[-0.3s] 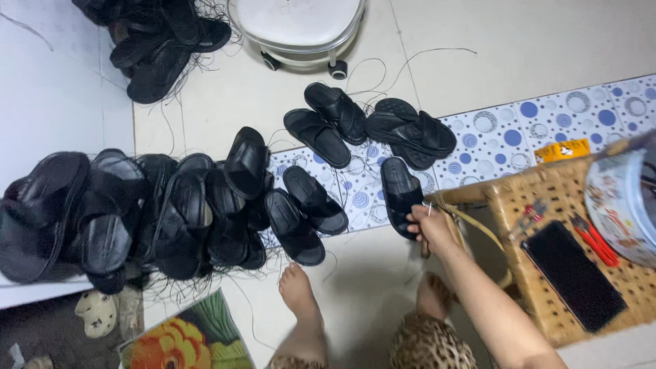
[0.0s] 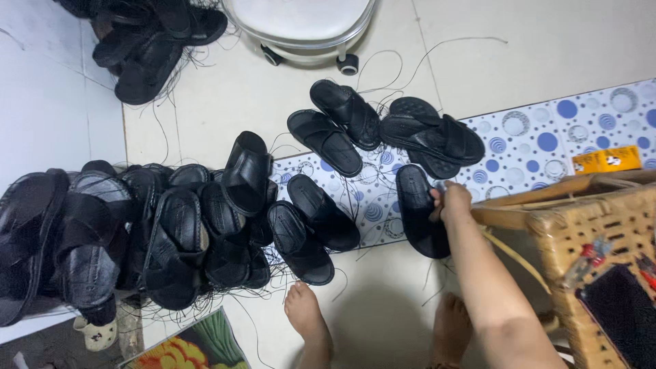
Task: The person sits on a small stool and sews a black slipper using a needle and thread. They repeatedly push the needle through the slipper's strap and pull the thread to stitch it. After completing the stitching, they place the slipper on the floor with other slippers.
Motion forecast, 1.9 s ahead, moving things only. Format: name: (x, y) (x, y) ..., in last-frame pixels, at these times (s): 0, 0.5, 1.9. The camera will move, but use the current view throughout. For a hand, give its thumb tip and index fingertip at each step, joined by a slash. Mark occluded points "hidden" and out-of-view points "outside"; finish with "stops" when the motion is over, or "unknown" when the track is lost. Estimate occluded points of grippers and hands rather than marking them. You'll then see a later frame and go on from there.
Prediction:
black cross-strap slipper: (421, 210) (421, 210) (401, 169)
black cross-strap slipper: (434, 137) (432, 143) (324, 160)
right hand: (446, 183)/(445, 183) (448, 182)/(438, 193) (402, 177)/(415, 178)

